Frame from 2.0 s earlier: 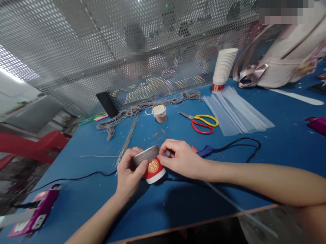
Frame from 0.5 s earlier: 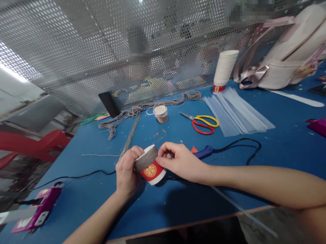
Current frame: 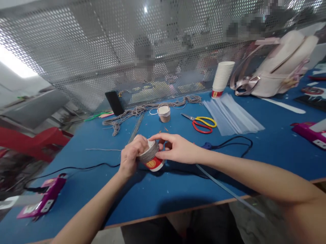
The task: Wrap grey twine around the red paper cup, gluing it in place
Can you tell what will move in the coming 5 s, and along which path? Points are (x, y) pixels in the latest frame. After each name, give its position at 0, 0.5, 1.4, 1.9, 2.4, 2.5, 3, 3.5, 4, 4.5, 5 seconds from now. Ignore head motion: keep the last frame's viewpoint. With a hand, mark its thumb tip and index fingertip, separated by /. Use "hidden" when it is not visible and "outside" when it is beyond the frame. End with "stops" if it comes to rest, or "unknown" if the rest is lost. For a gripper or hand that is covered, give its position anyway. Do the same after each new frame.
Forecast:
red paper cup wrapped with twine: (151, 157) (145, 156) (148, 156) (151, 159) (150, 158) (150, 157) (148, 150) (145, 146) stops
blue hot glue gun: (205, 146) (205, 146) (205, 146) (205, 146) (205, 146) (205, 146) (205, 146) (192, 154) (193, 134) (176, 164) (171, 163)
grey twine strand: (149, 152) (143, 153) (146, 152) (148, 153) (148, 154) (147, 153) (146, 149) (141, 146) (141, 145) (143, 147) (144, 147)
left hand: (133, 148)/(142, 160) (140, 155)/(145, 160) (146, 159)/(149, 156) (150, 162)/(152, 159) (149, 160)/(148, 162) (148, 160)/(147, 162) (144, 156)/(145, 157) (142, 155)/(141, 153) (142, 155)/(141, 153) (143, 156)/(144, 155) (145, 156)/(145, 156)
right hand: (157, 155)/(148, 142) (146, 154)/(139, 151) (152, 155)/(153, 156) (154, 154)/(156, 156) (155, 156)/(156, 158) (154, 157)/(156, 159) (154, 192)/(157, 191) (204, 156)/(190, 149) (191, 148)/(184, 140) (168, 170)/(169, 171) (166, 171)/(169, 172)

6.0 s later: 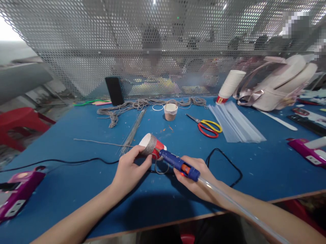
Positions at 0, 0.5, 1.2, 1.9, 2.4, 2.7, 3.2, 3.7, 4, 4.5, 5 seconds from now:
red paper cup wrapped with twine: (153, 146) (153, 147) (153, 149) (154, 150) (153, 151) (153, 153) (153, 154) (154, 155) (153, 155) (149, 146) (147, 144)
blue hot glue gun: (180, 165) (182, 167) (184, 166) (187, 164) (188, 164) (189, 163) (189, 160) (190, 158) (190, 161) (187, 147) (192, 148)
left hand: (149, 155)/(149, 156) (148, 156)/(148, 157) (146, 157)/(148, 157) (145, 159)/(148, 160) (145, 161)/(147, 161) (145, 161)/(146, 162) (143, 162)/(145, 163) (142, 163)/(144, 163) (142, 163)/(143, 164) (141, 155)/(142, 154) (141, 155)/(141, 154)
right hand: (177, 173)/(181, 175) (177, 173)/(184, 177) (179, 173)/(188, 177) (180, 170)/(193, 176) (181, 172)/(193, 176) (182, 171)/(195, 176) (182, 170)/(194, 175) (182, 169)/(194, 175) (182, 169)/(194, 174) (198, 151)/(190, 149) (172, 158)/(168, 150)

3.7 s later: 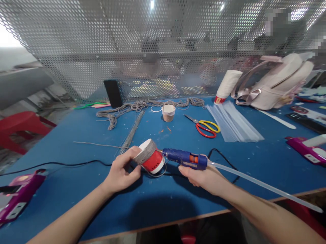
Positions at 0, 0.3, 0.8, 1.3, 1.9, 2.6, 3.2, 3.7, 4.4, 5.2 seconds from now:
red paper cup wrapped with twine: (151, 157) (151, 157) (146, 148) (145, 146) (142, 147) (147, 158) (147, 160) (147, 161) (147, 162) (147, 164)
blue hot glue gun: (186, 159) (186, 162) (184, 148) (189, 149) stops
grey twine strand: (147, 152) (147, 153) (143, 145) (142, 145) (141, 147) (143, 154) stops
left hand: (140, 165)/(141, 165) (139, 165)/(140, 166) (138, 156)/(139, 155) (138, 156)/(139, 156) (139, 156)/(139, 156) (143, 160)/(144, 162) (144, 160)/(143, 164) (143, 160)/(141, 165) (144, 160)/(140, 166) (144, 159)/(137, 167)
right hand: (179, 170)/(190, 175) (178, 170)/(190, 175) (196, 152)/(188, 149) (169, 159)/(165, 151) (149, 162)/(149, 159) (152, 154)/(151, 158) (153, 155)/(154, 159) (155, 155)/(155, 160) (155, 156)/(157, 160) (155, 156)/(157, 160)

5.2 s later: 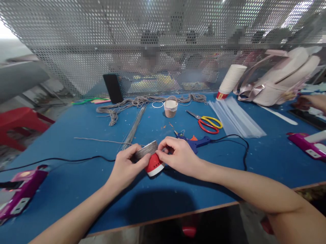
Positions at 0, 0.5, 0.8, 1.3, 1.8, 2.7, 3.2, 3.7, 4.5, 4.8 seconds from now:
red paper cup wrapped with twine: (151, 159) (151, 160) (150, 160) (150, 161) (150, 161) (149, 159) (153, 154) (152, 155) (153, 153) (152, 152)
left hand: (148, 154)/(141, 162) (149, 155)/(141, 163) (147, 153)/(139, 162) (148, 153)/(139, 162) (146, 152)/(137, 161) (140, 154)/(143, 157) (146, 155)/(149, 151) (148, 157)/(147, 155) (144, 156)/(151, 150) (143, 153)/(152, 149)
right hand: (159, 151)/(161, 155) (157, 151)/(161, 155) (158, 151)/(160, 155) (158, 149)/(161, 154) (157, 150)/(161, 155) (154, 156)/(148, 150) (156, 151)/(151, 150) (157, 154)/(151, 149) (161, 150)/(162, 154) (161, 149)/(163, 154)

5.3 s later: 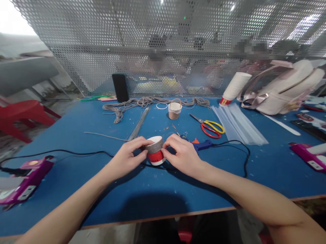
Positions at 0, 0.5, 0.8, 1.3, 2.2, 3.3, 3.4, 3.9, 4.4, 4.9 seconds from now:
red paper cup wrapped with twine: (155, 151) (156, 151) (156, 151) (156, 150) (153, 146) (155, 145) (154, 145) (153, 141) stops
blue hot glue gun: (197, 146) (197, 146) (197, 146) (197, 146) (197, 146) (189, 146) (187, 145) (189, 151) (183, 158) (181, 162)
grey twine strand: (155, 147) (155, 147) (154, 148) (154, 148) (150, 143) (150, 141) (149, 141) (148, 140) (151, 141) (151, 141)
left hand: (147, 150)/(154, 147) (152, 152)/(152, 152) (153, 154)/(151, 152) (151, 155)/(148, 157) (148, 149)/(144, 152) (149, 149)/(148, 151) (149, 150)/(147, 151) (147, 149)/(145, 152) (149, 149)/(147, 153) (151, 150)/(148, 154)
right hand: (163, 148)/(165, 153) (163, 148)/(164, 154) (163, 150)/(164, 155) (162, 150)/(164, 155) (161, 185)/(155, 175) (201, 148)/(189, 145) (197, 148)/(188, 143) (183, 160)/(183, 160) (175, 165)/(181, 168) (175, 167)/(180, 170)

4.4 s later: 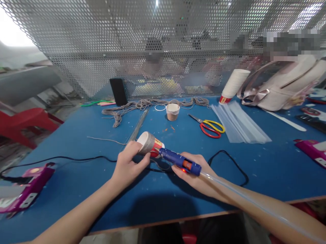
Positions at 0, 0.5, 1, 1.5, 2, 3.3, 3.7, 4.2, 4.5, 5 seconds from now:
red paper cup wrapped with twine: (151, 145) (152, 145) (152, 146) (152, 148) (152, 150) (153, 151) (153, 151) (152, 152) (152, 153) (151, 149)
blue hot glue gun: (181, 161) (178, 165) (179, 166) (183, 158) (185, 157) (187, 157) (187, 158) (187, 160) (188, 160) (190, 150)
right hand: (173, 168)/(179, 171) (173, 170)/(178, 173) (175, 170)/(180, 173) (176, 165)/(187, 171) (178, 164)/(186, 169) (180, 164)/(189, 169) (180, 166)/(190, 171) (181, 166)/(191, 172) (181, 166)/(191, 172) (188, 158)/(189, 154)

